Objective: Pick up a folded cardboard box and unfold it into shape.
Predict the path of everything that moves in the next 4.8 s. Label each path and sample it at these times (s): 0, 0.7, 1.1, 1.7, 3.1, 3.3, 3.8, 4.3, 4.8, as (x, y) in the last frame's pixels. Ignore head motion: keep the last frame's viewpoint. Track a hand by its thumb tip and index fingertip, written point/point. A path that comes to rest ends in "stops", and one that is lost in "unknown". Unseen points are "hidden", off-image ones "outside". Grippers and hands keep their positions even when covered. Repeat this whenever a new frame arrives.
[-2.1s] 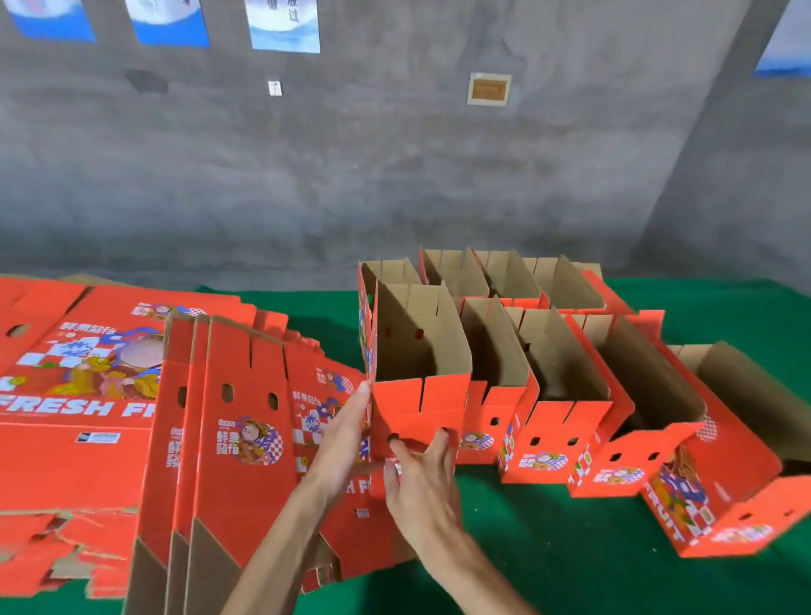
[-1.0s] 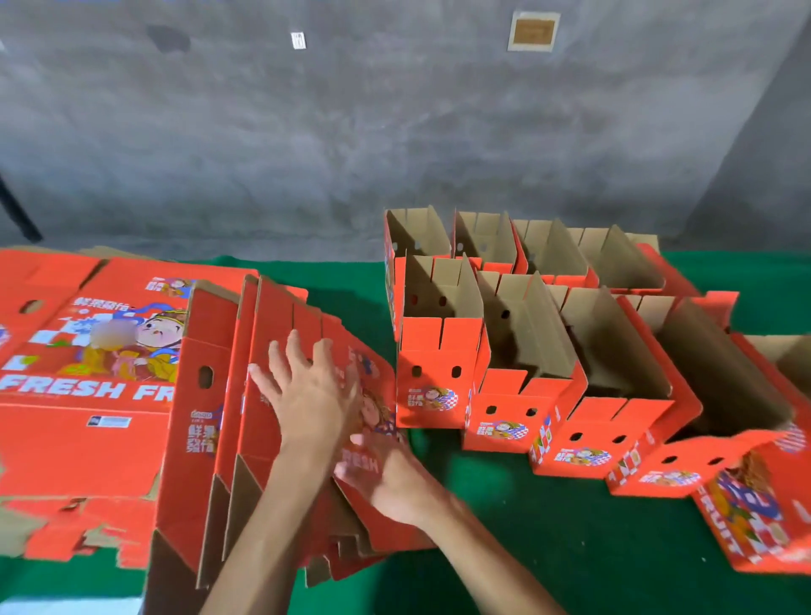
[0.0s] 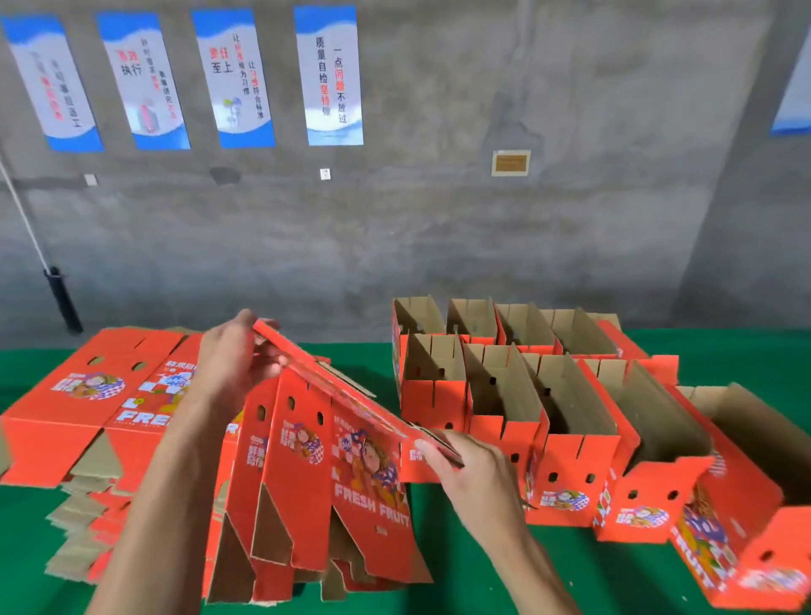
orange printed cardboard fruit box: (361, 399) (514, 493) (528, 515) (561, 563) (543, 542) (539, 544) (535, 573) (528, 564) (509, 563)
left hand: (252, 325)/(277, 331) (419, 364)/(422, 360) (424, 400)/(426, 398) (485, 485)/(479, 447) (474, 507)/(504, 486) (478, 498)/(493, 462) (472, 503)/(500, 475) (461, 485)/(479, 464) (451, 481)/(473, 468)
right hand: (424, 441)/(428, 436) (617, 393)/(648, 427) (679, 423)/(705, 451) (591, 461)/(592, 480) (575, 472)/(569, 422) (590, 444)/(601, 415) (545, 504)/(556, 461) (620, 458)/(611, 495) (608, 524)/(613, 553)

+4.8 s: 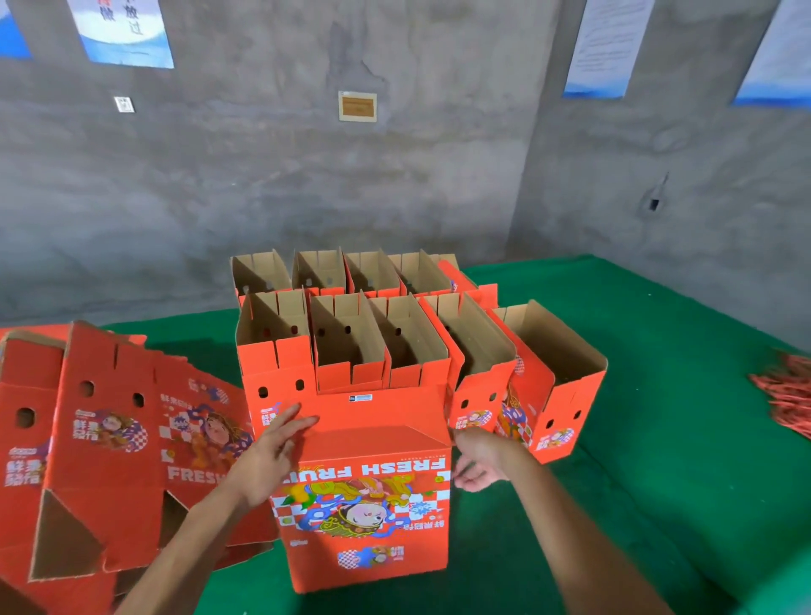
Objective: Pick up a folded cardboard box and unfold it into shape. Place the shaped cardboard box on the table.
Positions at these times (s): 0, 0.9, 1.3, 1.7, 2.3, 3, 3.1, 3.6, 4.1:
orange printed cardboard fruit box: (365, 492) (334, 495) (440, 486) (704, 549) outside (675, 429) (656, 415) (625, 391) (523, 410)
left hand: (293, 436)/(316, 418) (251, 447)/(244, 419) (339, 439)/(350, 473) (544, 515)/(545, 553) (701, 454)/(724, 473) (652, 455)/(583, 432) (630, 440)/(574, 419) (558, 402)/(537, 387) (297, 413)/(304, 405)
right hand: (438, 434)/(444, 455) (425, 466)/(414, 448) (496, 398)/(487, 400) (708, 472)/(689, 461) outside/(701, 561) (619, 544)/(619, 527) (605, 525)/(605, 510) (588, 469)/(591, 485) (324, 452)/(337, 428)

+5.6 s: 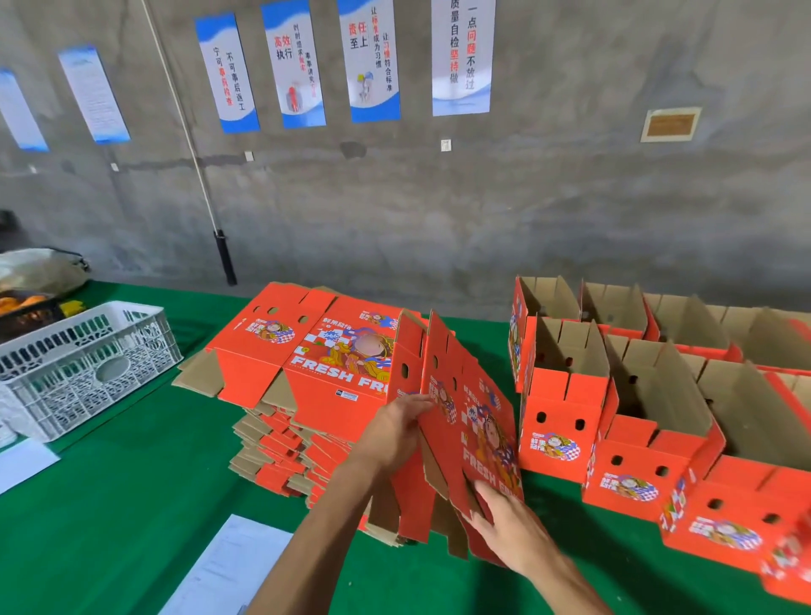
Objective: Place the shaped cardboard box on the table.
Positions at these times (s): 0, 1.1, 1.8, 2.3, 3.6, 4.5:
orange printed cardboard fruit box: (466, 431) (512, 350) (653, 440) (691, 577) (676, 589) (665, 603)
left hand: (405, 434)/(431, 406) (540, 267)/(529, 258) (600, 310)/(602, 320) (660, 485)/(681, 492) (661, 516)/(684, 513) (673, 515)/(665, 506)
right hand: (467, 508)/(469, 477) (687, 388)/(701, 368) outside outside outside (780, 587)/(807, 519)

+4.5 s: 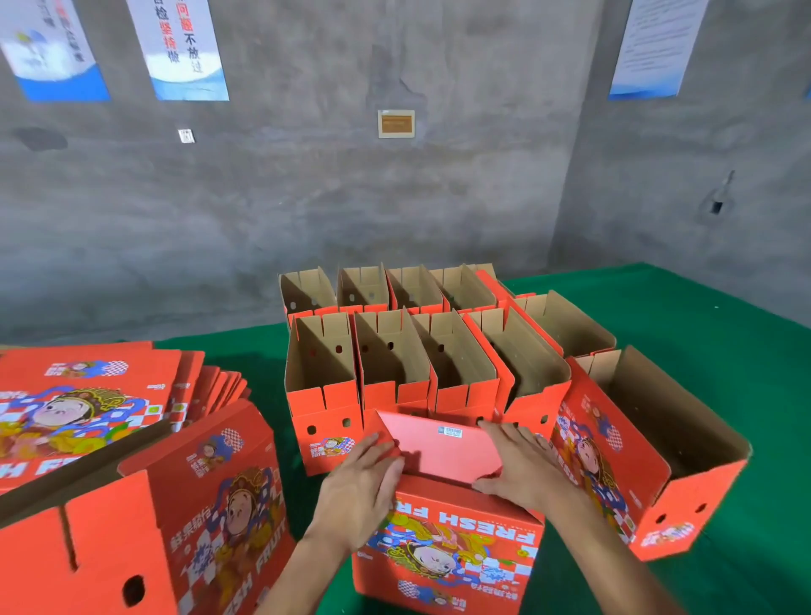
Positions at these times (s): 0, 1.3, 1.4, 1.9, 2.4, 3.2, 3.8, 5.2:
orange printed cardboard fruit box: (446, 514) (445, 518) (444, 519) (450, 519) (450, 518) (450, 515) (447, 521) (414, 495)
left hand: (396, 460)/(399, 452) (419, 532)/(403, 485) (417, 532)/(403, 483) (429, 519)/(421, 462) (466, 540)/(442, 460) (445, 523)/(424, 464) (467, 523)/(440, 489) (373, 452)/(366, 416)
right hand: (470, 475)/(480, 417) (466, 449)/(450, 438) (499, 466)/(459, 426) (486, 444)/(471, 419) (495, 454)/(478, 438) (477, 456)/(469, 419) (500, 446)/(482, 429) (504, 502)/(496, 487)

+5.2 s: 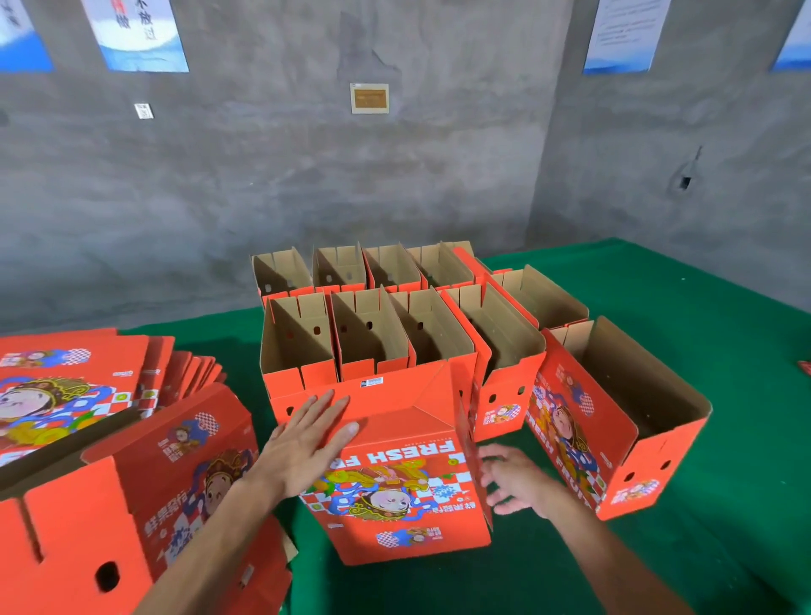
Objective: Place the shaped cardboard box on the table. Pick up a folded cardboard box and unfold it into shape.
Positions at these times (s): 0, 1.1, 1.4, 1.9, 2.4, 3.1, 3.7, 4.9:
orange printed cardboard fruit box: (393, 467) (486, 470) (567, 482) (591, 453) (589, 413) (522, 445) stops
orange printed cardboard fruit box: (133, 514) (133, 514) (133, 514) (133, 514) (133, 514) (133, 514) outside (278, 512)
left hand: (352, 427)/(345, 394) (407, 394)/(408, 390) (490, 406)/(496, 417) (555, 416)/(526, 391) (571, 421)/(524, 381) (277, 449)/(269, 430) (7, 586)/outside (188, 458)/(186, 434)
right hand: (482, 470)/(475, 457) (552, 424)/(530, 406) (577, 488)/(526, 439) (575, 555)/(553, 524) (578, 512)/(564, 497) (357, 472)/(357, 434) (184, 496)/(234, 444) (313, 403)/(281, 393)

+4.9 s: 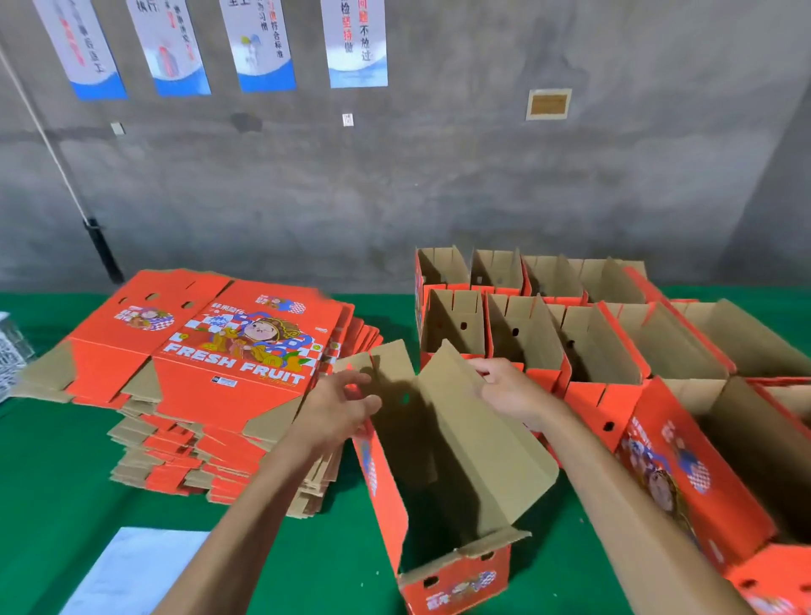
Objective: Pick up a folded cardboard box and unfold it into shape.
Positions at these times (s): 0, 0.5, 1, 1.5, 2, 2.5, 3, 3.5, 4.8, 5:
orange printed cardboard fruit box: (437, 469) (414, 478) (387, 489) (405, 483) (526, 482) (577, 447) (506, 421) (463, 471) stops
left hand: (372, 401)/(372, 382) (361, 390)/(345, 355) (373, 425)/(350, 419) (373, 432)/(355, 423) (502, 445)/(493, 407) (456, 451)/(476, 391) (395, 397)/(406, 392) (404, 419)/(424, 419) (396, 450)/(390, 420) (405, 457)/(408, 418)
right hand: (472, 388)/(447, 371) (467, 366)/(452, 374) (431, 498)/(454, 518) (468, 497)/(472, 518) (504, 394)/(476, 408) (482, 386)/(472, 401) (500, 376)/(506, 367) (502, 420)/(509, 413) (528, 395)/(529, 418) (504, 423)/(492, 416)

